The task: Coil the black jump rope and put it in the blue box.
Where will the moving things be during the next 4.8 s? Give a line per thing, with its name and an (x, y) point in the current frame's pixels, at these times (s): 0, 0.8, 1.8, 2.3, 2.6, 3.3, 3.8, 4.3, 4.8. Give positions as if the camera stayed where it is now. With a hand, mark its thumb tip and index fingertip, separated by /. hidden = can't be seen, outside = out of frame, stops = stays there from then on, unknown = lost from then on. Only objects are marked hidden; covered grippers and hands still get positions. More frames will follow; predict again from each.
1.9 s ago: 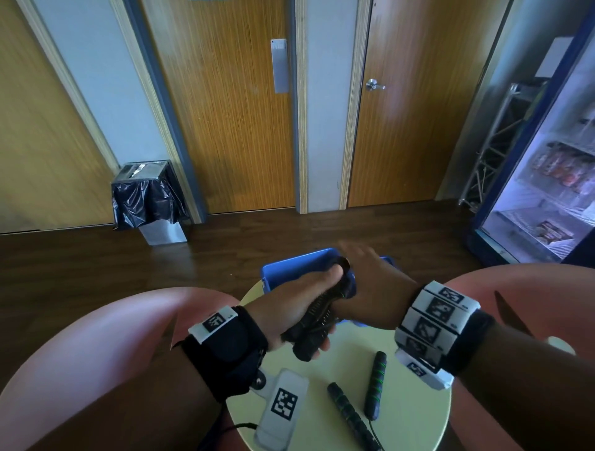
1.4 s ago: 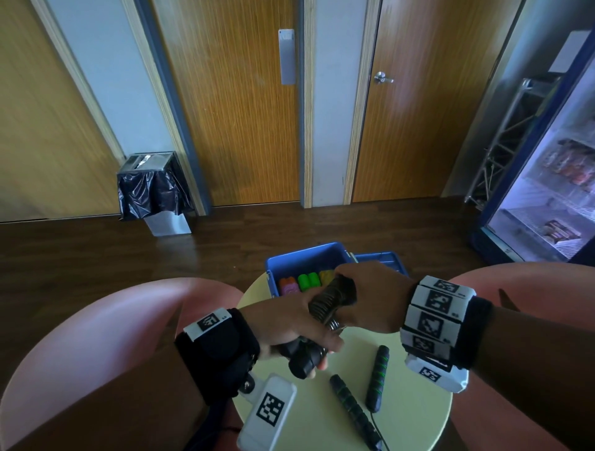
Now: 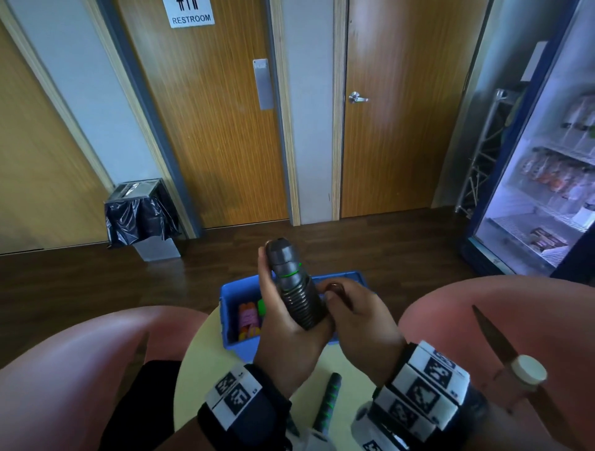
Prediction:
black jump rope with green-ringed handles: (298, 290) (377, 292) (414, 293) (404, 291) (405, 288) (405, 294) (404, 304) (394, 316) (377, 306)
left hand: (339, 314)/(269, 246) (411, 297)/(385, 275) (440, 294)/(412, 279) (427, 293)/(401, 276) (429, 292)/(401, 274) (431, 303)/(400, 271) (448, 326)/(393, 260) (424, 331)/(391, 285) (405, 322)/(367, 270)
right hand: (329, 289)/(312, 292) (403, 282)/(388, 256) (443, 303)/(423, 293) (435, 309)/(420, 299) (451, 306)/(423, 295) (443, 317)/(437, 329) (424, 308)/(425, 312) (425, 330)/(422, 330) (415, 323)/(414, 340)

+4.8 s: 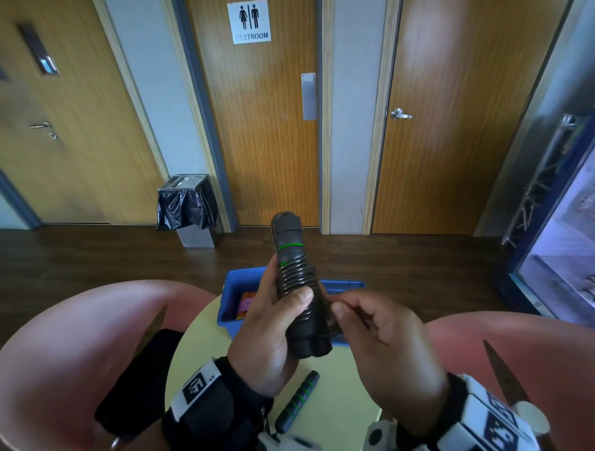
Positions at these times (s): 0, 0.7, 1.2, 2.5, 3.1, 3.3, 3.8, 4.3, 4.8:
black jump rope with green-ringed handles: (300, 284) (303, 287) (311, 282) (329, 273) (322, 279) (316, 279) (278, 256) (205, 242) (157, 239)
left hand: (311, 296)/(310, 258) (319, 303)/(313, 255) (330, 298)/(314, 243) (346, 284)/(339, 252) (335, 290)/(332, 253) (329, 289)/(324, 251) (289, 257)/(290, 235) (212, 243)/(221, 223) (151, 243)/(174, 218)
right hand: (333, 306)/(321, 315) (325, 311)/(323, 328) (322, 295)/(339, 308) (346, 280)/(361, 306) (336, 295)/(335, 311) (329, 290)/(326, 307) (295, 262)/(303, 275) (232, 245)/(232, 263) (184, 243)/(186, 239)

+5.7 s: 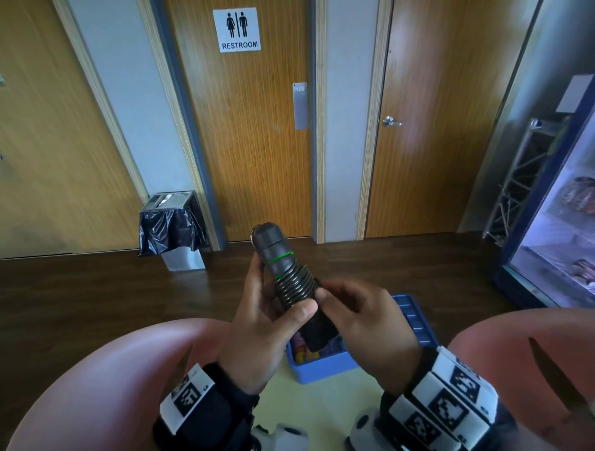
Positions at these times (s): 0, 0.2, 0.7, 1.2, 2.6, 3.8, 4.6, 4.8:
black jump rope with green-ringed handles: (295, 285) (299, 290) (284, 291) (290, 290) (289, 304) (300, 294) stops
left hand: (312, 307)/(280, 248) (320, 315)/(302, 265) (299, 301)/(300, 279) (303, 295)/(303, 269) (304, 315)/(284, 267) (312, 296)/(304, 264) stops
right hand: (321, 287)/(310, 294) (326, 289)/(312, 290) (321, 299)/(304, 286) (331, 316)/(312, 300) (309, 322)/(333, 363) (324, 313)/(342, 346) (335, 314)/(348, 340) (334, 311)/(345, 337)

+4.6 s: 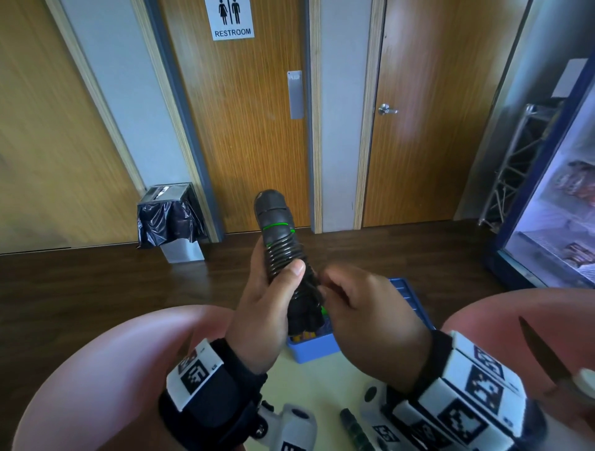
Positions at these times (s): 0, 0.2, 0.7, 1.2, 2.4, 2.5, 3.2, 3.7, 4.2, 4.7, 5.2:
black jump rope with green-ringed handles: (288, 261) (289, 263) (285, 259) (290, 266) (276, 257) (274, 258) (269, 267) (270, 263) (313, 266) (370, 261) (445, 256)
left hand: (300, 266)/(294, 238) (300, 266)/(295, 240) (297, 257)/(289, 234) (303, 270)/(295, 243) (293, 263)/(275, 226) (290, 263)/(270, 224) (282, 273)/(272, 240) (271, 259)/(291, 257) (313, 264)/(314, 238) (393, 293)/(368, 241) (480, 269)/(435, 226)
right hand: (323, 282)/(335, 305) (322, 280)/(332, 302) (315, 271)/(323, 289) (314, 297)/(326, 315) (298, 278)/(307, 296) (295, 276)/(306, 295) (293, 286)/(306, 314) (290, 271)/(302, 304) (330, 277)/(292, 274) (385, 279)/(363, 266) (453, 267)/(432, 261)

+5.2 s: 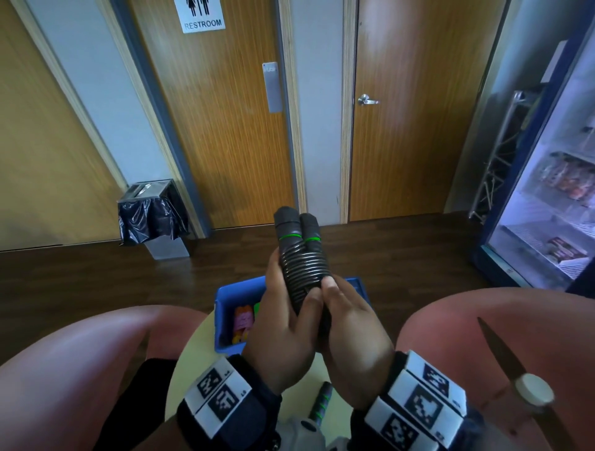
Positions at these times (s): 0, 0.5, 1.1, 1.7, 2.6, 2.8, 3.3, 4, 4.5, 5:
black jump rope with green-ringed handles: (304, 270) (336, 270) (355, 269) (367, 278) (359, 270) (355, 272) (348, 269) (355, 282) (343, 279) (341, 277)
left hand: (320, 286)/(295, 238) (358, 292)/(317, 238) (372, 306)/(343, 249) (394, 313)/(356, 257) (363, 296)/(342, 247) (363, 288)/(337, 249) (362, 275)/(338, 247) (374, 272)/(391, 261) (367, 270)/(378, 251) (362, 271)/(375, 246)
right hand: (321, 279)/(299, 274) (353, 280)/(323, 273) (365, 272)/(340, 274) (380, 289)/(350, 285) (372, 287)/(346, 278) (369, 287)/(343, 279) (366, 286)/(338, 269) (385, 293)/(342, 273) (383, 282)/(342, 262) (379, 272)/(339, 264)

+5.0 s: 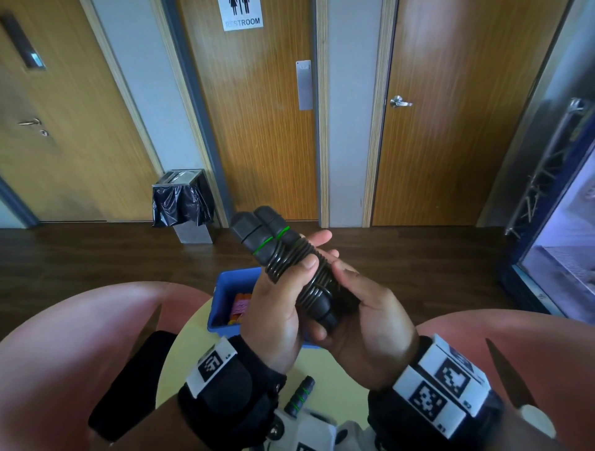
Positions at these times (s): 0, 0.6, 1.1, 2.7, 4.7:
black jump rope with green-ringed handles: (292, 265) (295, 263) (289, 262) (215, 283) hidden
left hand: (312, 262)/(329, 239) (319, 262)/(334, 252) (293, 246)/(315, 248) (207, 253)/(216, 256) unknown
right hand: (329, 265)/(295, 254) (318, 265)/(298, 249) (324, 271)/(331, 257) (209, 286)/(213, 297) unknown

